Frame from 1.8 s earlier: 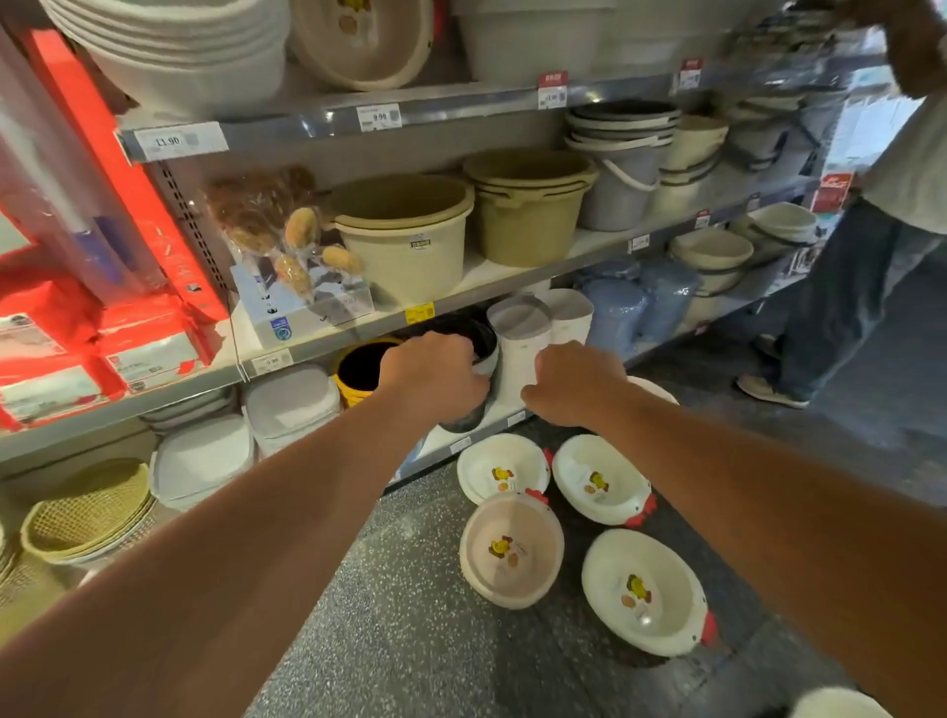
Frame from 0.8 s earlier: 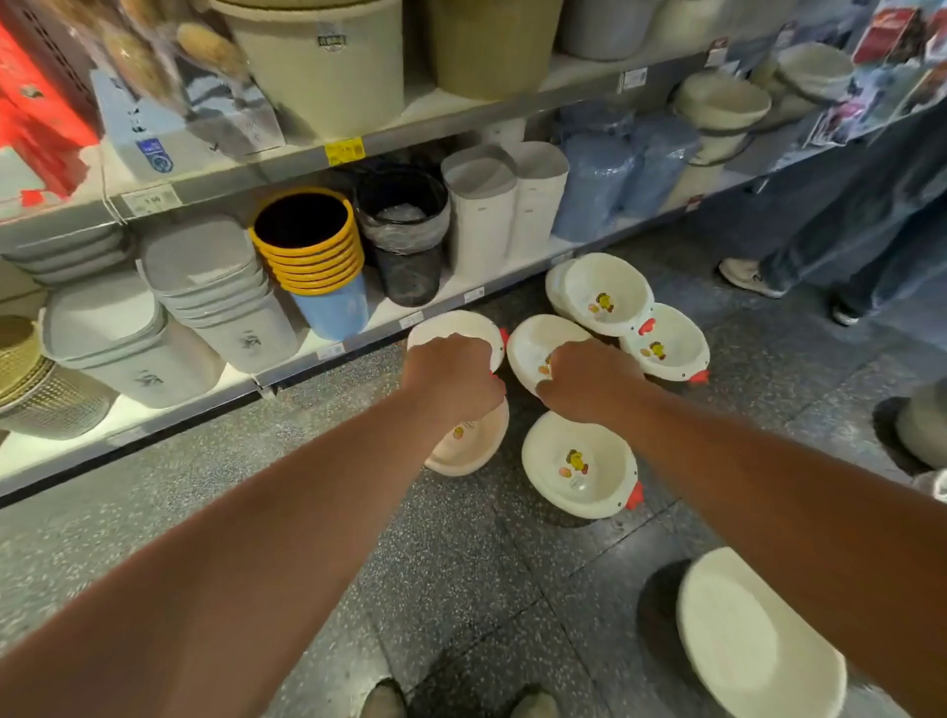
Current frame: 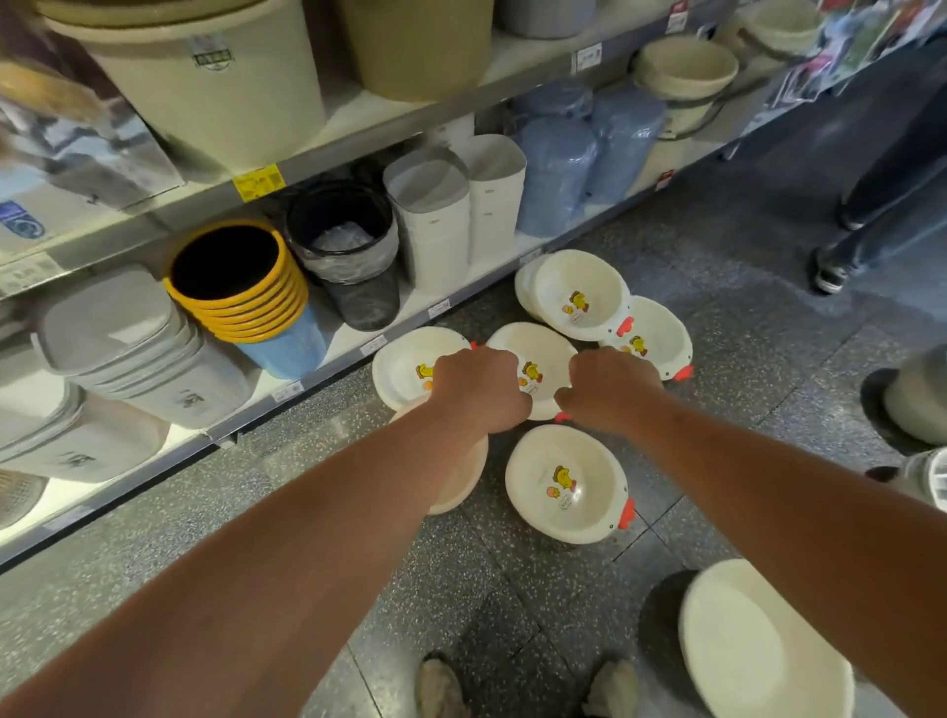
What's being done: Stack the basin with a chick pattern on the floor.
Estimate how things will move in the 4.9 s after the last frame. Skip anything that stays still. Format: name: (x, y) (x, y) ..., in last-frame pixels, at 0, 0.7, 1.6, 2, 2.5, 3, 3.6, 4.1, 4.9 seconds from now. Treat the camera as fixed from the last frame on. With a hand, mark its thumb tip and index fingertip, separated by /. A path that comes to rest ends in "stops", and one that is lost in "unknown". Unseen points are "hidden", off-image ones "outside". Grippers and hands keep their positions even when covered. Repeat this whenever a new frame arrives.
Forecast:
white chick-pattern basin: (567, 483) (567, 483) (567, 483) (567, 486) (563, 480) (560, 482) (558, 480) (543, 463) (467, 449)
left hand: (520, 387)/(506, 375) (603, 428)/(590, 428) (523, 472)/(515, 441) (516, 471)/(508, 449) (518, 476)/(495, 459) (507, 478)/(500, 469) (512, 487)/(494, 464) (495, 453)/(492, 443) (417, 442)/(410, 435)
right hand: (559, 386)/(577, 379) (641, 426)/(642, 417) (574, 456)/(577, 440) (583, 467)/(583, 443) (595, 465)/(606, 440) (605, 467)/(616, 452) (599, 467)/(615, 449) (586, 449)/(593, 443) (503, 424)/(512, 419)

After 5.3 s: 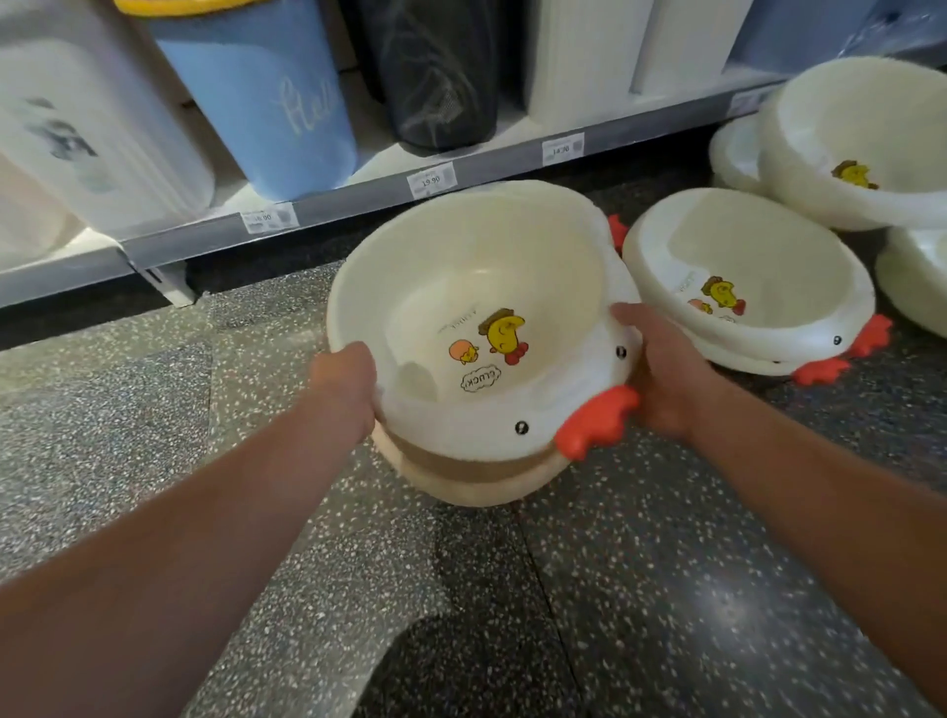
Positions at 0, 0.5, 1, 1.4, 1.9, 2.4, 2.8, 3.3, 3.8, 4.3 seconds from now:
white chick-pattern basin: (482, 323) (480, 277) (507, 242) (479, 339) (487, 383) (489, 390) (494, 419) (549, 386) (750, 273) (850, 177)
left hand: (360, 361)/(356, 358) (431, 368)/(410, 363) (406, 312)/(392, 307) (356, 325)/(354, 322) (388, 411)/(369, 422) (397, 416)/(381, 425) (392, 427)/(372, 424) (417, 386)/(410, 382) (538, 272)/(516, 218) (646, 146)/(619, 144)
right hand: (604, 313)/(584, 321) (524, 313)/(563, 318) (581, 306)/(602, 297) (593, 334)/(592, 314) (587, 356)/(623, 331) (582, 381)/(619, 364) (584, 410)/(594, 413) (653, 393)/(646, 378) (843, 335)/(825, 318) (928, 239)/(896, 246)

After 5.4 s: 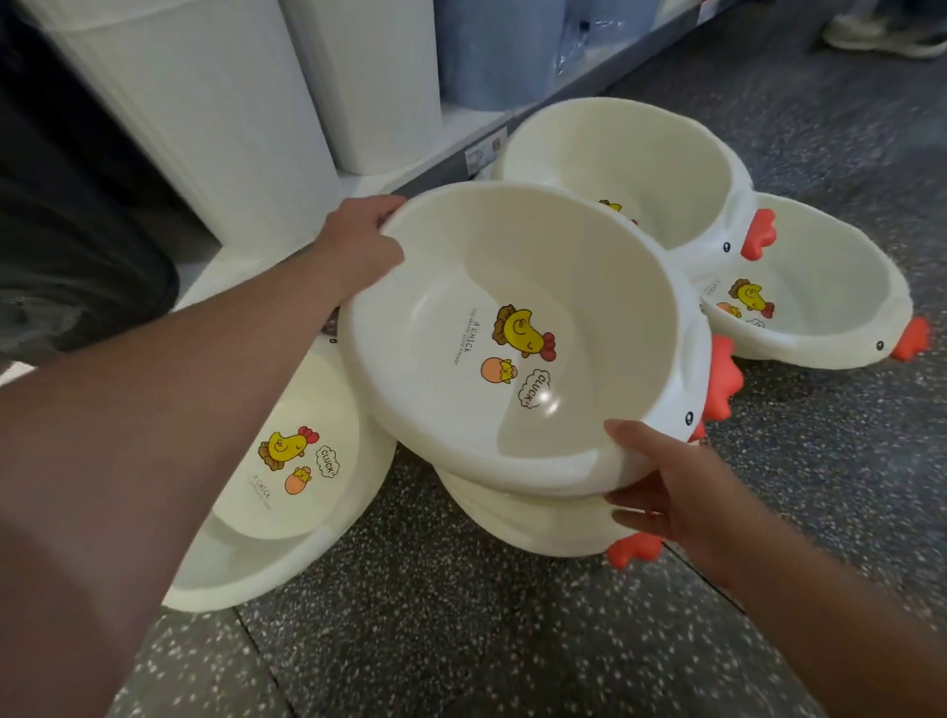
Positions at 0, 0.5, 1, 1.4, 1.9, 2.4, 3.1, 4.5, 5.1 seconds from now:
white chick-pattern basin: (524, 338) (562, 396) (545, 412) (554, 442) (558, 454) (546, 454) (533, 487) (512, 503) (513, 501)
left hand: (400, 258)/(423, 205) (468, 273)/(487, 225) (427, 329)/(437, 282) (449, 360)/(435, 379) (489, 375)/(460, 328) (682, 642)/(661, 496) (572, 661)/(561, 551) (397, 538)/(401, 527) (406, 559)/(398, 534)
right hand: (600, 427)/(611, 435) (578, 513)/(595, 520) (594, 512)/(614, 498) (661, 484)/(679, 492) (675, 466)/(697, 493) (697, 501)/(700, 495) (672, 550)/(669, 568) (601, 539)/(649, 520) (604, 525)/(605, 506)

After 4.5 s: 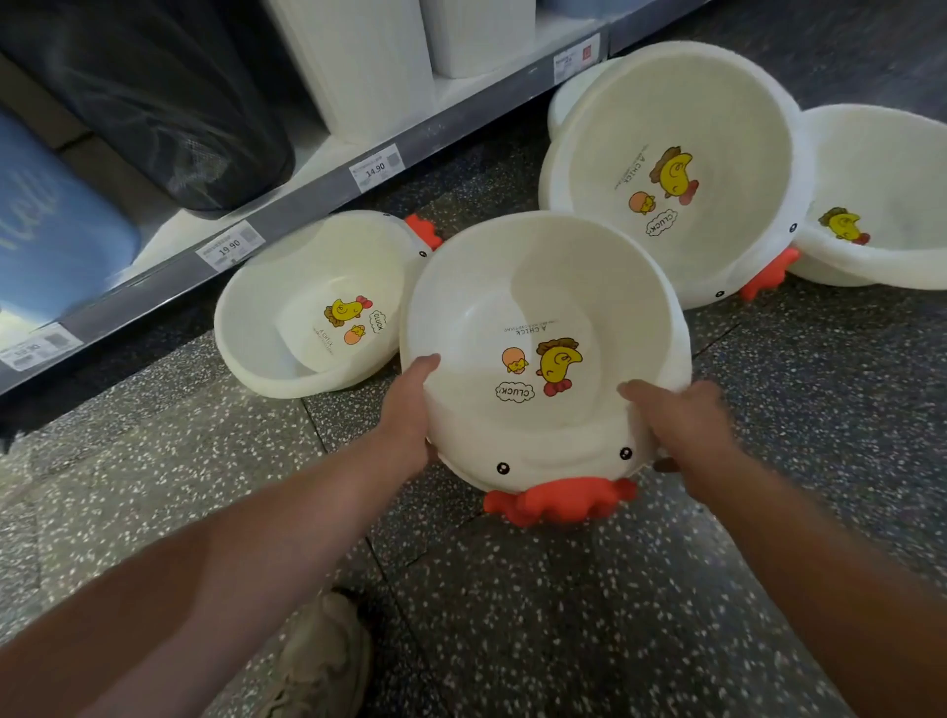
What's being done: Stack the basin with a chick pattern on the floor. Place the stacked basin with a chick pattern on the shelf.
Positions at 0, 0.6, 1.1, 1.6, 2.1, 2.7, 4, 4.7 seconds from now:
white chick-pattern basin: (545, 352) (546, 352) (534, 221) hidden hidden hidden hidden hidden
left hand: (443, 360)/(449, 362) (449, 380)/(446, 371) (378, 283)/(385, 267) unknown
right hand: (619, 389)/(671, 392) (624, 377)/(631, 373) (662, 268)/(679, 261) unknown

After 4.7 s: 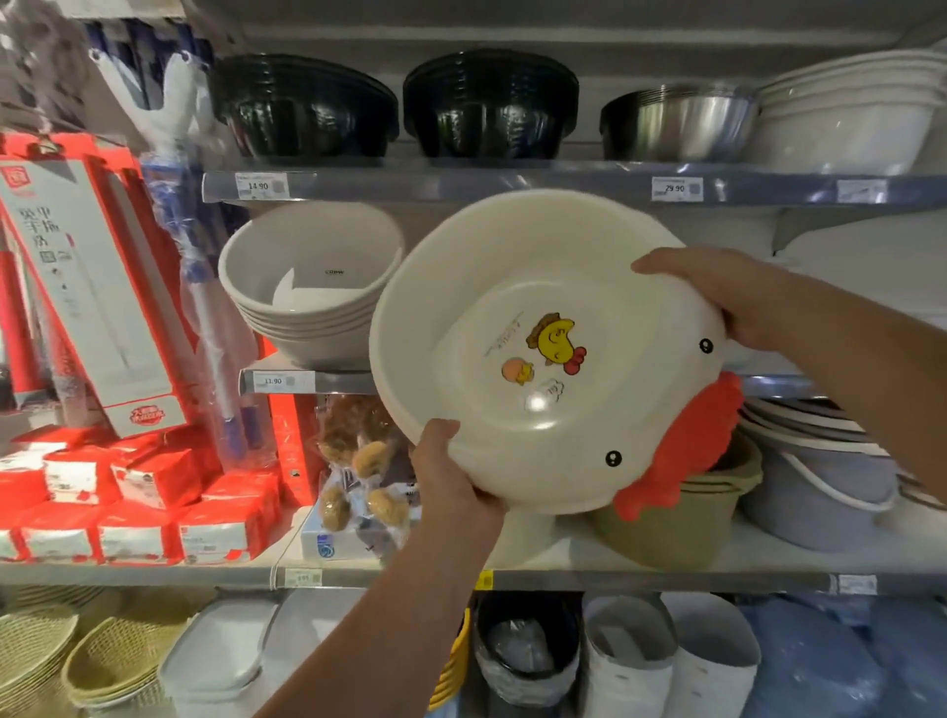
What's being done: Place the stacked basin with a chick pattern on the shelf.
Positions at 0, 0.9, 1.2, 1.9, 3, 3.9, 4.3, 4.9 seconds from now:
white chick-pattern basin: (547, 351) (531, 327) (515, 327) (509, 321) (546, 282) (508, 278) (499, 283) (497, 279)
left hand: (470, 423)/(464, 416) (492, 399)/(476, 386) (492, 399)/(472, 382) (366, 334)/(391, 330) (450, 275)/(448, 285) (438, 285)/(437, 290) (430, 295)/(433, 302) (426, 301)/(432, 313)
right hand: (629, 264)/(635, 278) (666, 302)/(622, 323) (636, 310)/(628, 323) (662, 303)/(640, 286) (626, 239)/(629, 253) (585, 246)/(578, 254) (573, 257)/(569, 261) (529, 312)/(552, 309)

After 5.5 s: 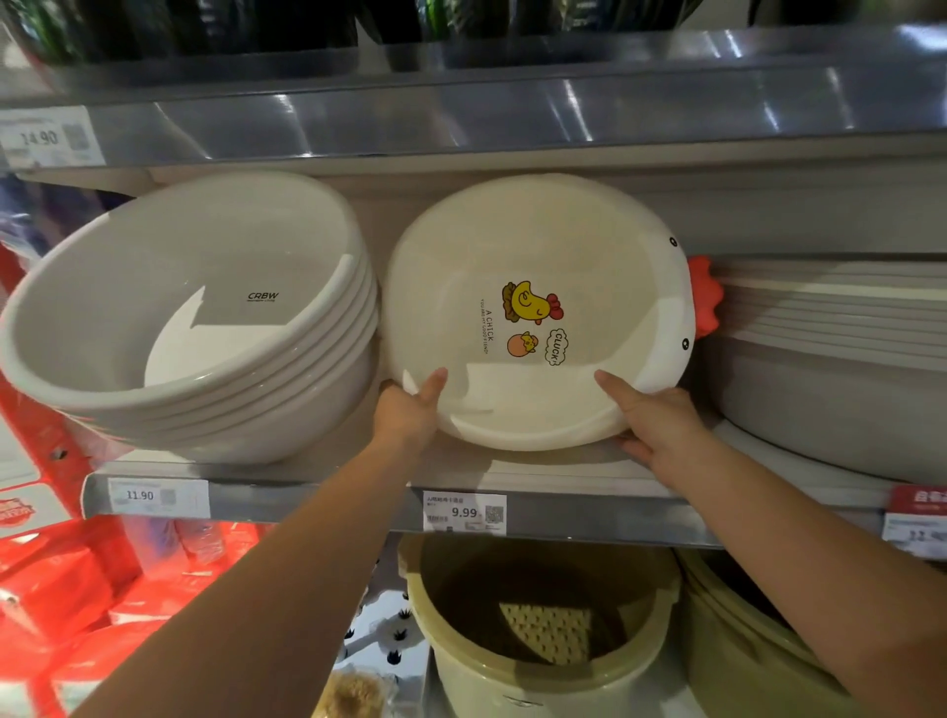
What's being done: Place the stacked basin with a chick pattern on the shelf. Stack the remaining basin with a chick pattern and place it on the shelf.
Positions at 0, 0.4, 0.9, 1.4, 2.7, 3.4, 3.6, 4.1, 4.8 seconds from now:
white chick-pattern basin: (539, 311) (536, 314) (548, 328) (548, 328) hidden hidden hidden hidden hidden
left hand: (444, 366)/(421, 394) (449, 397)/(410, 372) (544, 570)/(514, 514) outside unknown
right hand: (594, 378)/(624, 378) (607, 414)/(635, 399) (681, 585)/(702, 563) outside unknown

